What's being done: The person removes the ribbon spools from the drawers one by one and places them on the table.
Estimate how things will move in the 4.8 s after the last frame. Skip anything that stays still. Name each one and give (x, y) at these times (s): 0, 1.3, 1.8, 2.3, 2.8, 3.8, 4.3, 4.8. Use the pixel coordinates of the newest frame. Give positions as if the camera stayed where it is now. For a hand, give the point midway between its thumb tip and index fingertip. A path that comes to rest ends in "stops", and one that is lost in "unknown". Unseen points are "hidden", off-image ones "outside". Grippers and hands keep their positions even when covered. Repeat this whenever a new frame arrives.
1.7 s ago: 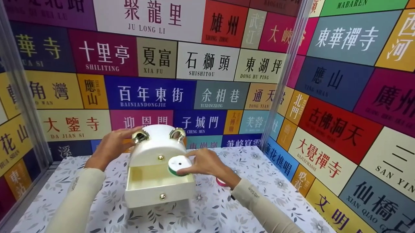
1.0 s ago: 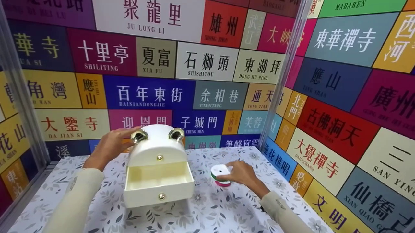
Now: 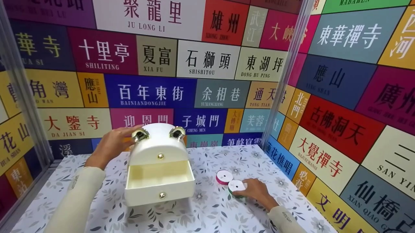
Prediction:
right hand: (242, 185) (233, 169) (222, 165) (205, 165) (188, 174) (167, 197) (166, 195) (166, 193)

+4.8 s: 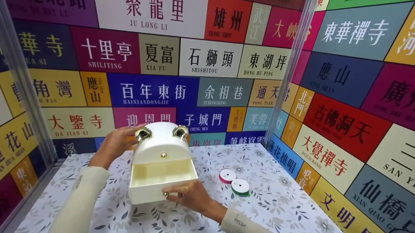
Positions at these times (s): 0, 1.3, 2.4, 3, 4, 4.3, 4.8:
white rectangular drawer with gold knob: (163, 186) (163, 173) stops
right hand: (170, 192) (169, 171) (166, 172) (166, 183) stops

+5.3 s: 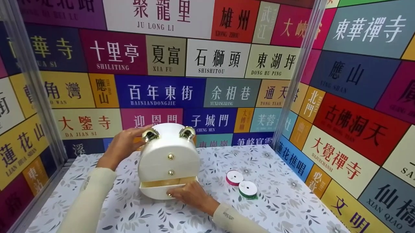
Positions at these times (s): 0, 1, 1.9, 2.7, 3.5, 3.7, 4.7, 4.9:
white curved drawer with gold knob: (168, 191) (169, 204) stops
right hand: (175, 191) (175, 208) (177, 210) (174, 198) (175, 188) (178, 193) stops

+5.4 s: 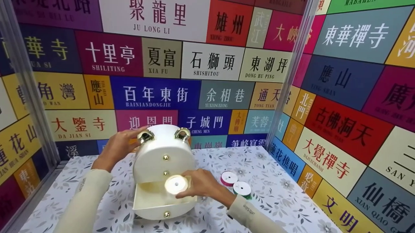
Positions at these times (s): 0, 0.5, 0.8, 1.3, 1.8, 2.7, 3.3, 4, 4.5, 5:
cream ribbon spool: (176, 185) (200, 178) (212, 180) (220, 189) (223, 191) stops
right hand: (183, 184) (205, 177) (217, 178) (225, 187) (227, 189) (230, 189) (224, 182) (197, 190) (179, 207) (172, 215)

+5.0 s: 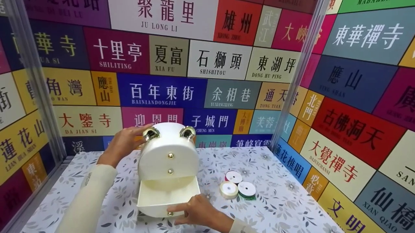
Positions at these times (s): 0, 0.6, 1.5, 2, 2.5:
white curved drawer with gold knob: (169, 206) (170, 205) (168, 191) (169, 188) (168, 186)
right hand: (176, 214) (176, 210) (174, 192) (174, 188) (173, 186)

